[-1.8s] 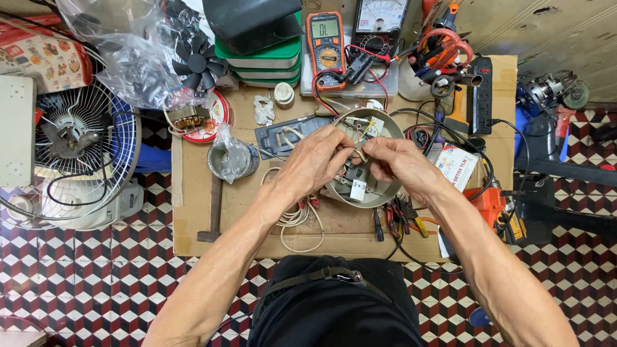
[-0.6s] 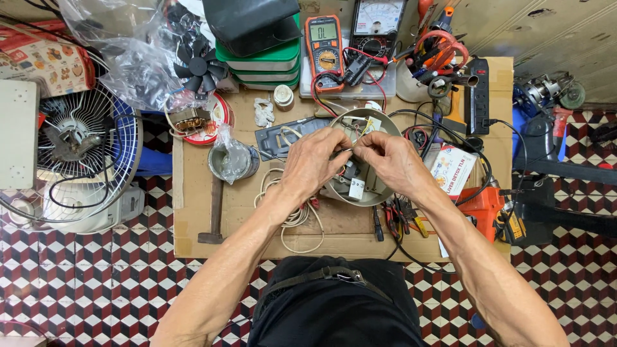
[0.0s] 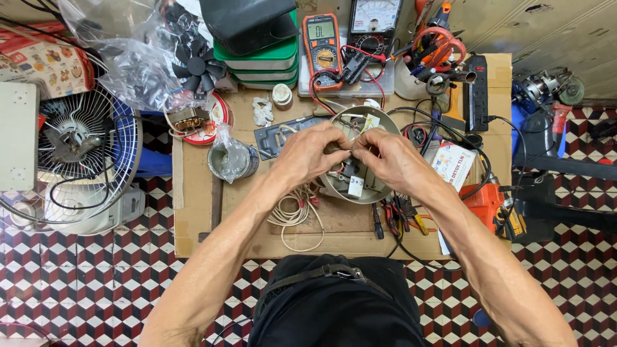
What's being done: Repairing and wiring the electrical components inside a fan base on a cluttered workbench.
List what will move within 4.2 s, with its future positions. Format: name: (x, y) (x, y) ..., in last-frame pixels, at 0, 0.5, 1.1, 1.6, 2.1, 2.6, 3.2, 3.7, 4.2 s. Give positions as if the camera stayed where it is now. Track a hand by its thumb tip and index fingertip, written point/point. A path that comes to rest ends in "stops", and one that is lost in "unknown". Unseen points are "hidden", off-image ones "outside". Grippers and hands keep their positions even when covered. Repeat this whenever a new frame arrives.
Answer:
left hand: (347, 158)/(344, 147) (347, 158)/(342, 150) (348, 150)/(346, 141) (328, 133)/(331, 123) (310, 213)/(300, 199) (355, 186)/(339, 168) (341, 173)/(335, 164) (320, 173)/(320, 164) (342, 145)/(329, 130)
right hand: (357, 154)/(358, 149) (357, 162)/(359, 148) (413, 239)/(419, 230) (417, 239)/(411, 231) (409, 223)/(413, 197) (412, 203)/(402, 194) (395, 192)/(384, 185) (392, 156)/(381, 150) (431, 175)/(419, 171)

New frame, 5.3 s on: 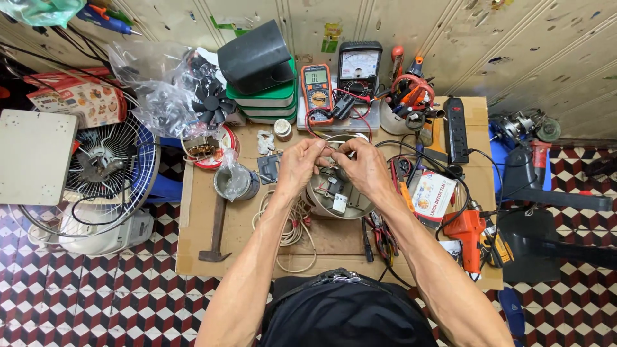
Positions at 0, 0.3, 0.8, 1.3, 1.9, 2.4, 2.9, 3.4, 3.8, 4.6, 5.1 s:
red multimeter probe with lead: hidden hidden hidden hidden hidden hidden hidden hidden hidden (337, 149) (336, 124)
black multimeter probe with lead: hidden hidden hidden hidden hidden hidden hidden hidden hidden (332, 145) (336, 121)
left hand: (321, 142)/(326, 145) (319, 140)/(323, 144) (332, 151)/(331, 145) (326, 149)/(327, 145) (280, 170)/(288, 168) (290, 237)/(297, 242) (283, 198)/(279, 189) (312, 148)/(310, 151) (322, 146)/(323, 150) (316, 133)/(325, 140) (317, 113)/(327, 118)
right hand: (336, 155)/(341, 153) (335, 155)/(342, 153) (335, 155)/(341, 151) (383, 171)/(377, 172) (419, 227)/(427, 202) (405, 247)/(403, 224) (349, 244)/(343, 234) (390, 207)/(383, 205) (411, 148)/(405, 149) (392, 151)/(381, 158) (354, 114)/(347, 117)

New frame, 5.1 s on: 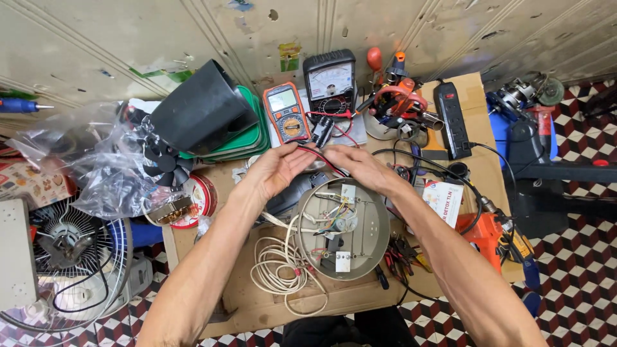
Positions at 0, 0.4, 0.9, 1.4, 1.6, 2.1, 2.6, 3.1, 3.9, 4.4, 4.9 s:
red multimeter probe with lead: (318, 154) (351, 158) (468, 183) (535, 257) outside (414, 280) (409, 252) (349, 230) (352, 235) (354, 234) (337, 219)
black multimeter probe with lead: (317, 151) (350, 155) (466, 179) (527, 248) outside (402, 283) (344, 279) (341, 270) (341, 264) (339, 261) (338, 253)
left hand: (293, 143)/(305, 144) (281, 128)/(289, 126) (378, 244)/(387, 207) (493, 208)/(516, 200) (454, 205)/(457, 212) (400, 305)/(402, 276) (339, 271)/(341, 251) (328, 251)/(326, 230) (333, 245)/(331, 228) stops
right hand: (337, 147)/(329, 146) (395, 188)/(397, 194) (479, 186)/(461, 195) outside/(494, 241) outside (413, 297)/(402, 295) (417, 259)/(395, 234) (342, 239)/(334, 227) (340, 242)/(334, 232) (340, 241)/(338, 227) (331, 232)/(322, 204)

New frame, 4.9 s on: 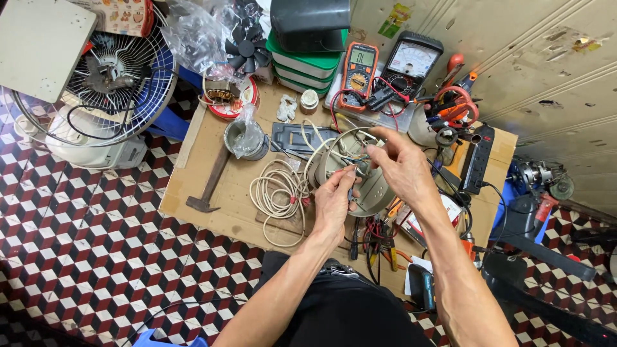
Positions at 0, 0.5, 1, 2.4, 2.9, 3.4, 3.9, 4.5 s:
red multimeter probe with lead: (380, 146) (369, 144) (375, 142) (382, 145) (400, 154) (401, 254) (441, 269) (451, 270)
black multimeter probe with lead: (351, 191) (349, 190) (348, 187) (346, 191) (345, 195) (383, 237) (429, 279) hidden
left hand: (352, 174)/(356, 168) (351, 174)/(355, 167) (349, 172)/(354, 165) (348, 172)/(353, 166) (348, 175)/(353, 168) (384, 213)/(386, 207) (367, 178)/(371, 152) (418, 254)/(423, 241)
right hand: (371, 150)/(373, 130) (369, 144)/(364, 136) (373, 142)/(366, 135) (377, 142)/(369, 137) (388, 151)/(388, 135) (374, 255)/(379, 228) (452, 274)/(459, 268) (445, 269)/(464, 267)

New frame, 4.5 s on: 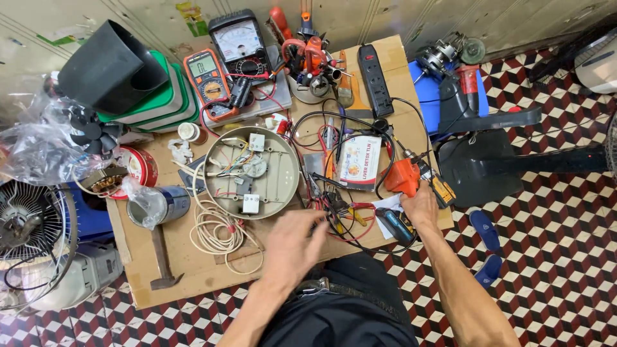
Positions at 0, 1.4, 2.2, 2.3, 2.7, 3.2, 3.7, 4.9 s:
orange soldering gun: (403, 178) (412, 174) (412, 174) (412, 174) (412, 174) (410, 181) (470, 200) (451, 187)
white printed box lid: (360, 160) (364, 155) (365, 125) (374, 116) (378, 81) (378, 81) hidden hidden
blue-green solder wire spool: hidden hidden hidden hidden (366, 155) (366, 155) (366, 159) (337, 164)
left hand: (323, 225)/(319, 211) (328, 168)/(317, 161) (324, 169)/(308, 165) (324, 168)/(307, 165) (331, 170)/(310, 158) (371, 178)/(382, 157) (367, 161)/(360, 146) (354, 168)/(335, 152)
right hand: (402, 196)/(419, 182) (340, 170)/(380, 141) (353, 144)/(377, 109) (359, 130)/(392, 98) (444, 160)/(436, 167) (409, 199)/(417, 194) (431, 223)/(431, 194) (416, 199)/(417, 211)

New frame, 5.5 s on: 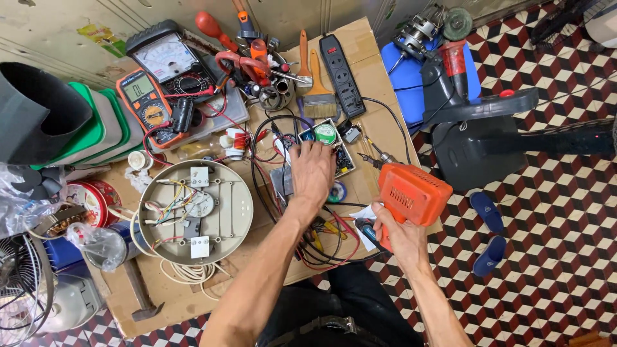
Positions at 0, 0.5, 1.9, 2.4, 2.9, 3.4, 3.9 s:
orange soldering gun: (413, 196) (417, 188) (347, 142) stops
small round green flux tin: (325, 134) (329, 136) (327, 172) stops
left hand: (333, 158)/(329, 150) (321, 144)/(327, 122) (341, 223)/(336, 208) (275, 171)/(293, 174) (284, 142)/(284, 154) (307, 180)/(310, 182) (343, 201)/(337, 198)
right hand: (376, 207)/(375, 204) (378, 203)/(376, 204) (337, 161)/(350, 175) (337, 164)/(347, 181) (336, 162)/(344, 172) (336, 161)/(346, 170) (338, 162)/(352, 180)

